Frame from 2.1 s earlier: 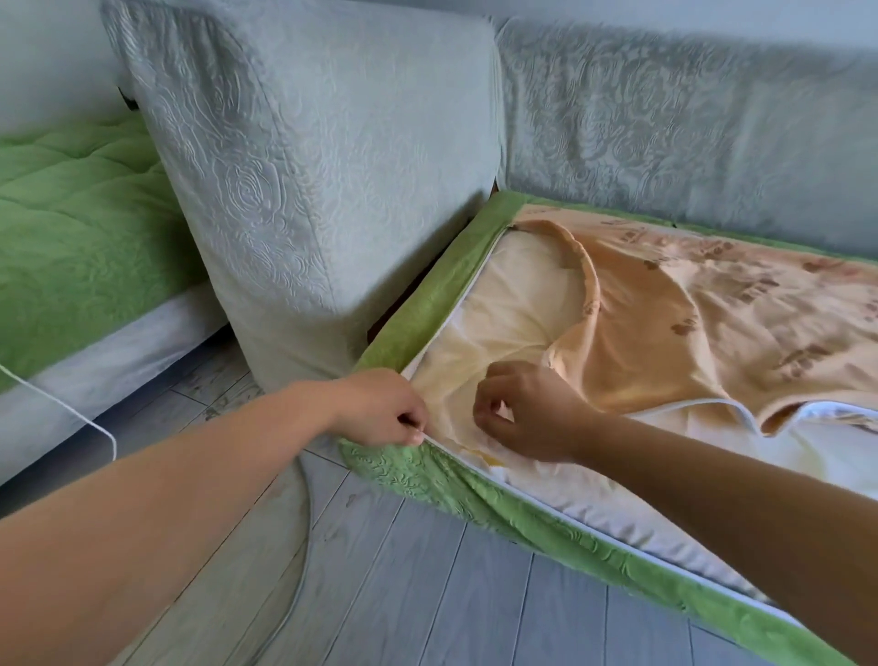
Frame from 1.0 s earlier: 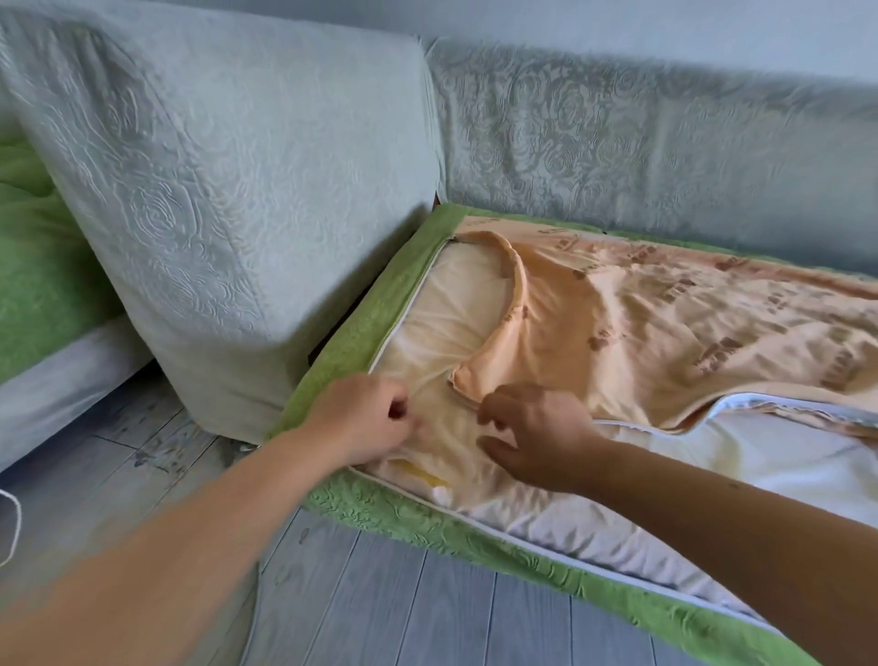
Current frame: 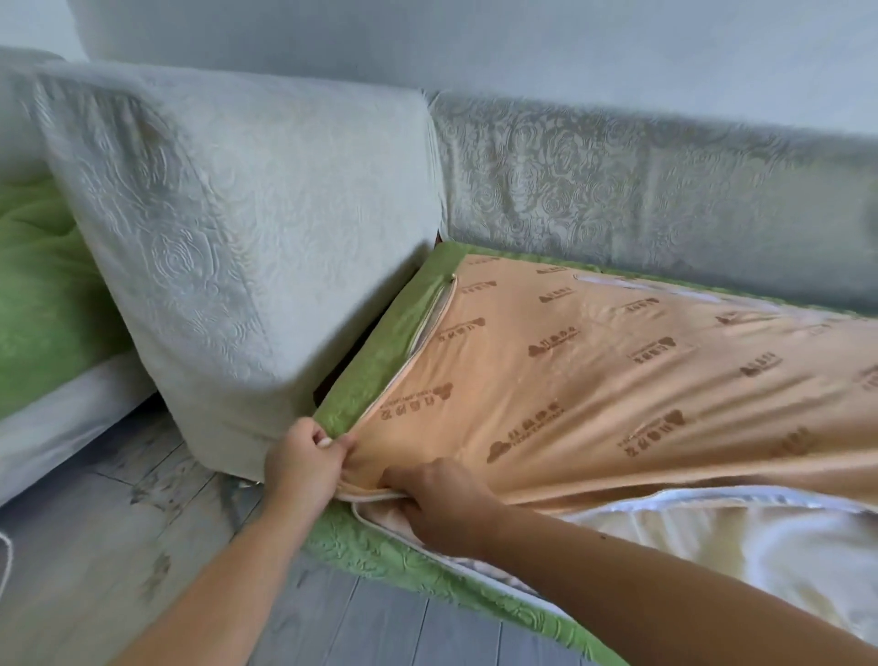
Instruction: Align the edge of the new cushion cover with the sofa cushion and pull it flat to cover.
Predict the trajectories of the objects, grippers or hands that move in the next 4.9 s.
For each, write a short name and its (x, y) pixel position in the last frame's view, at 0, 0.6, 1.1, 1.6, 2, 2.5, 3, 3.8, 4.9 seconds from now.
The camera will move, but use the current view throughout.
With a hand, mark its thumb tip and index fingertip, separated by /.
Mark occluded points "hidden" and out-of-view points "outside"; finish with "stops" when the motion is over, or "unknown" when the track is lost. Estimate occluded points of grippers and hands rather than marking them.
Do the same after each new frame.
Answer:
green and orange cushion cover: (645, 391) (708, 385) (723, 371) (703, 416) (696, 417) (674, 427) (620, 430) stops
left hand: (349, 434)/(323, 450) (545, 466)/(545, 418) (687, 480)/(705, 449) (604, 523)/(591, 517) (702, 567)/(654, 529) (758, 550)/(767, 586) outside unknown
right hand: (376, 495)/(389, 491) (538, 503)/(531, 460) (851, 488)/(855, 446) outside outside outside outside unknown

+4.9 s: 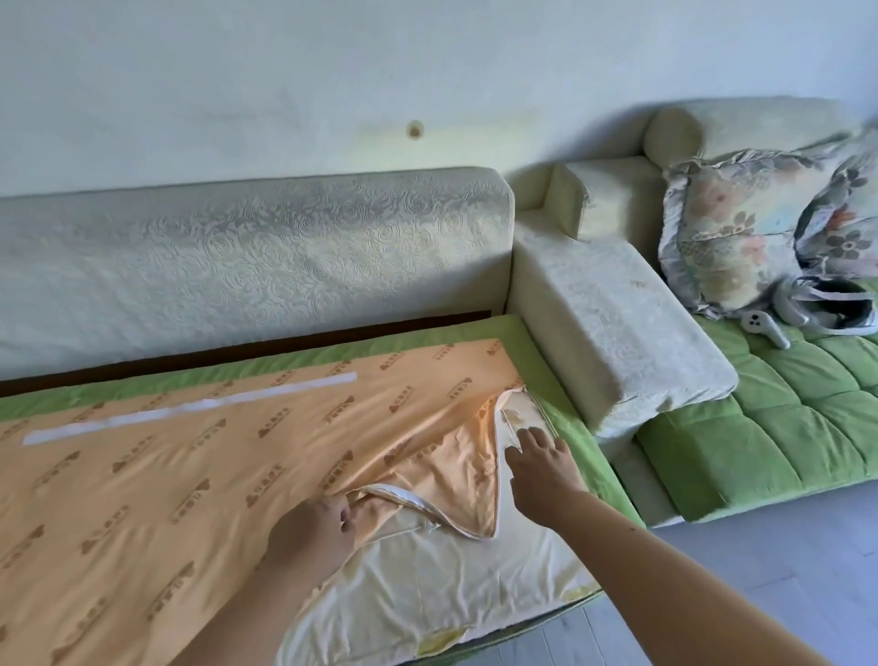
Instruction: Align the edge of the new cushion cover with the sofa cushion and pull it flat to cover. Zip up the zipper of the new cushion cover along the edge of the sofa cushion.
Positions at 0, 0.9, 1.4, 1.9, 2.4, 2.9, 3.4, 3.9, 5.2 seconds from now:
green and orange cushion cover: (192, 508) (305, 522) (388, 551) (434, 557) (440, 520) (437, 485) (447, 489) (439, 491) (441, 474)
small metal zipper slider: hidden (528, 394) (528, 394) (528, 394) (528, 394) (528, 394) (533, 401) (544, 407) (533, 393)
left hand: (350, 504)/(347, 517) (385, 515)/(360, 483) (471, 549)/(456, 543) (480, 612)/(468, 617) (564, 517)/(555, 509) (553, 476)/(535, 442) (552, 478)/(532, 443) (566, 449)/(529, 435) (573, 450)/(563, 452)
right hand: (517, 472)/(510, 454) (479, 539)/(472, 533) (587, 516)/(590, 513) (591, 570)/(606, 577) (578, 547)/(576, 550) (542, 406)/(540, 393) (536, 393)/(537, 400) (564, 425)/(568, 433) (538, 390)/(534, 390)

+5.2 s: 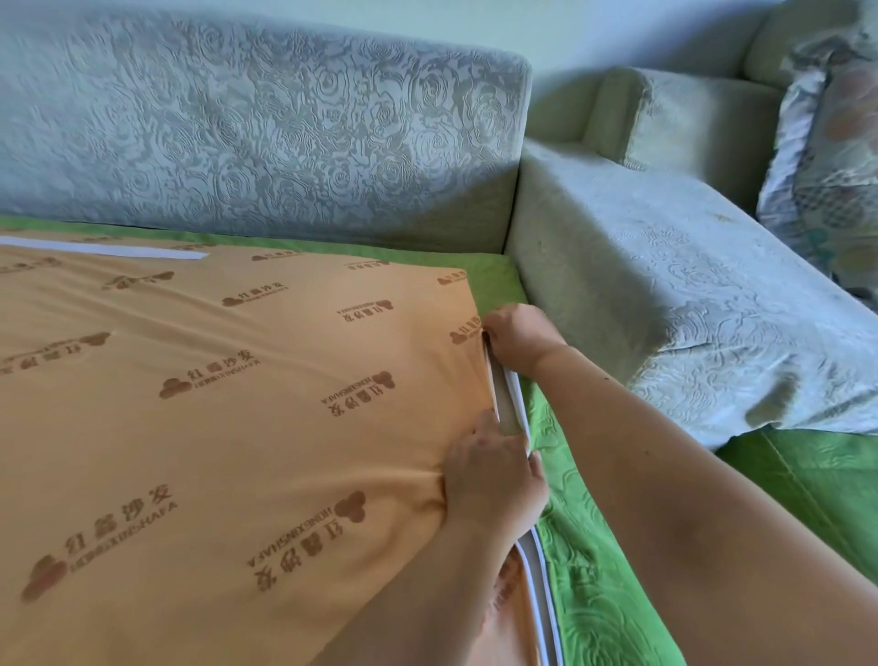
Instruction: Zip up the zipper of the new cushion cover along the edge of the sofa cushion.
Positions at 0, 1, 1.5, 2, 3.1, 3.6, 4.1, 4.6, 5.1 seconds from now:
green and orange cushion cover: (233, 426) (220, 464) (194, 485) (218, 490) (184, 513) (158, 505) (156, 507) (99, 485) outside
small metal zipper slider: (486, 330) (512, 410) (528, 467) (531, 509) outside outside outside outside outside
left hand: (536, 439)/(517, 447) (533, 451)/(514, 446) (553, 517)/(533, 504) (564, 587)/(538, 595) outside outside outside outside outside
right hand: (495, 329)/(491, 333) (526, 388)/(522, 405) (538, 440)/(532, 453) (556, 480)/(543, 496) outside outside outside outside outside

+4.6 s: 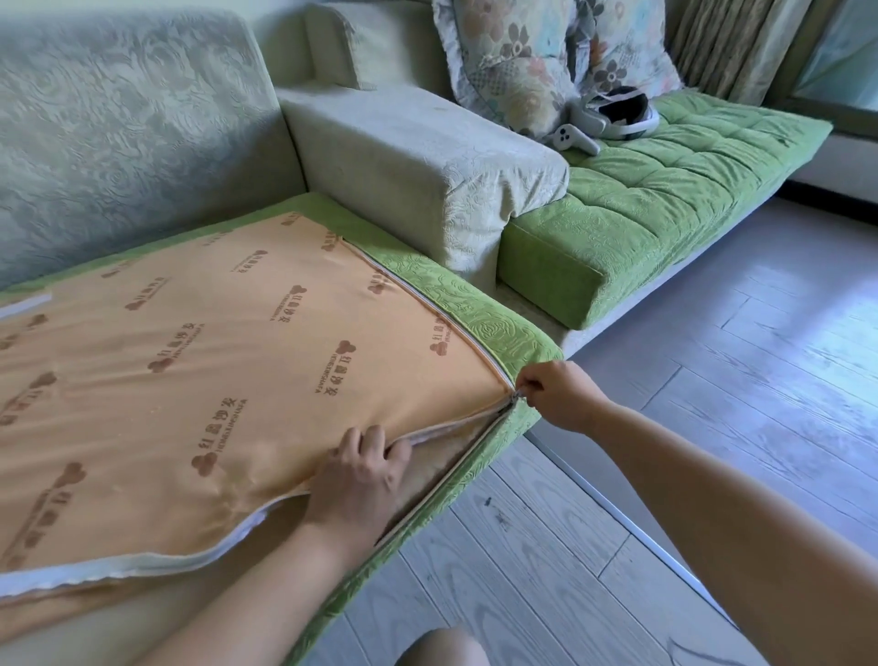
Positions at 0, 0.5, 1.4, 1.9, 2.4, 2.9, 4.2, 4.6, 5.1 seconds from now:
green and orange cushion cover: (219, 384) (176, 451) (164, 485) (155, 480) (152, 498) (166, 478) (48, 544) outside outside
small metal zipper slider: (514, 395) (517, 399) (517, 399) (510, 406) (513, 425) (514, 410) (369, 556) (351, 596) (268, 647)
left hand: (390, 480)/(392, 463) (369, 491)/(379, 497) (409, 544)/(413, 550) (404, 554)/(412, 559) (409, 551)/(413, 561) (389, 568)/(407, 564) (261, 584)/(258, 592) (267, 663)/(293, 655) outside
right hand: (531, 385)/(523, 397) (446, 541)/(430, 523) (488, 455)/(465, 438) (513, 399)/(520, 401) (525, 414)/(533, 437) (535, 395)/(525, 400) (364, 543)/(391, 553) (349, 582)/(380, 583) (264, 629)/(302, 628)

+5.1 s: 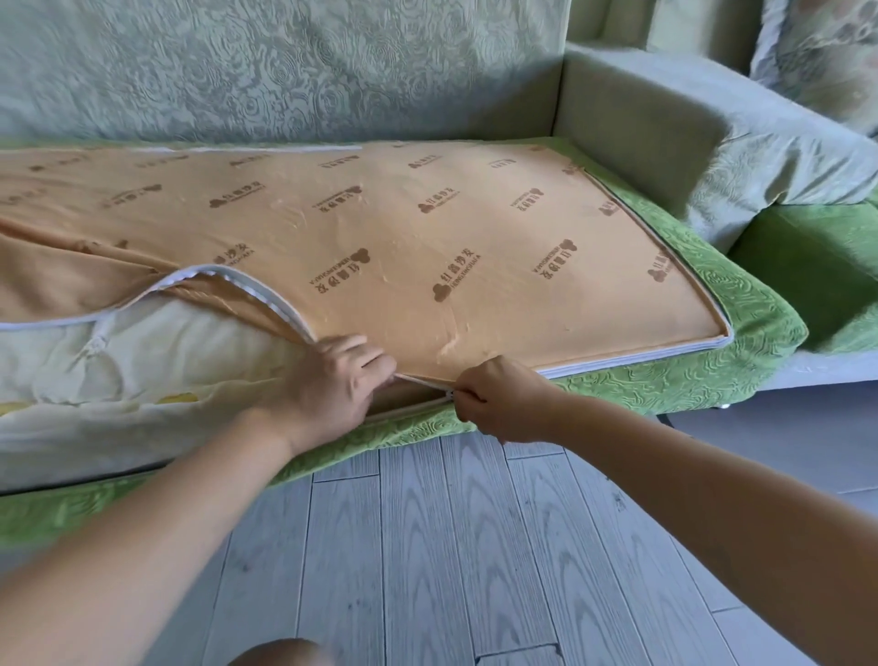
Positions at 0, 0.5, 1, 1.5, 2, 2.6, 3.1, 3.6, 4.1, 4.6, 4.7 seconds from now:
green and orange cushion cover: (302, 247) (270, 260) (235, 258) (220, 273) (150, 251) (80, 223) (61, 250) (87, 267) (97, 263) (45, 266) outside
small metal zipper slider: (453, 393) (429, 401) (423, 392) (332, 411) (221, 404) (186, 405) (181, 408) (90, 440) (88, 432) (37, 435) (5, 434)
left hand: (373, 356)/(367, 381) (370, 401)/(365, 402) (271, 374)/(251, 401) (272, 430)/(271, 434) (165, 386)/(149, 397) (97, 399)/(119, 363) (51, 354)/(49, 365) (65, 462)/(78, 471) outside/(64, 370) outside outside
right hand: (455, 379)/(472, 405) (438, 390)/(457, 413) (431, 381)/(444, 409) (346, 408)/(368, 435) (257, 401)/(264, 430) (229, 405)/(230, 434) (218, 400)/(233, 429) (125, 444)/(148, 460) (125, 430)/(141, 430) (104, 427)/(100, 456) (88, 426)/(70, 452)

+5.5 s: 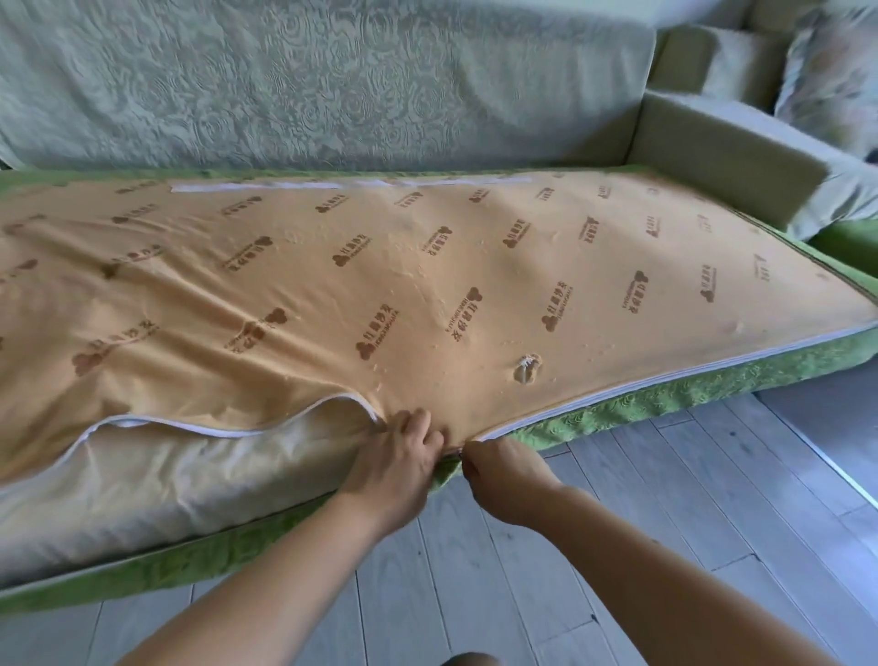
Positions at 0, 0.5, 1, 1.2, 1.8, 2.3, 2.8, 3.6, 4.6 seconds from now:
green and orange cushion cover: (405, 295) (407, 290) (412, 298) (413, 293) (399, 315) (362, 335) (365, 334) (343, 334) (231, 366)
small metal zipper slider: (460, 453) (452, 445) (454, 440) (455, 438) (458, 440) (450, 449) (319, 498) (301, 503) (81, 575)
left hand: (406, 488)/(419, 470) (365, 449)/(373, 437) (357, 478)/(368, 460) (349, 445)/(364, 433) (301, 439)/(286, 453) (268, 512)/(269, 537) (258, 487)/(269, 493) (138, 545)/(150, 555) outside
right hand: (474, 458)/(471, 462) (469, 446)/(468, 458) (453, 430)/(476, 452) (455, 431)/(478, 453) (467, 437)/(477, 464) (461, 450)/(468, 476) (324, 490)/(344, 512) (309, 498)/(329, 519) (81, 564)/(125, 577)

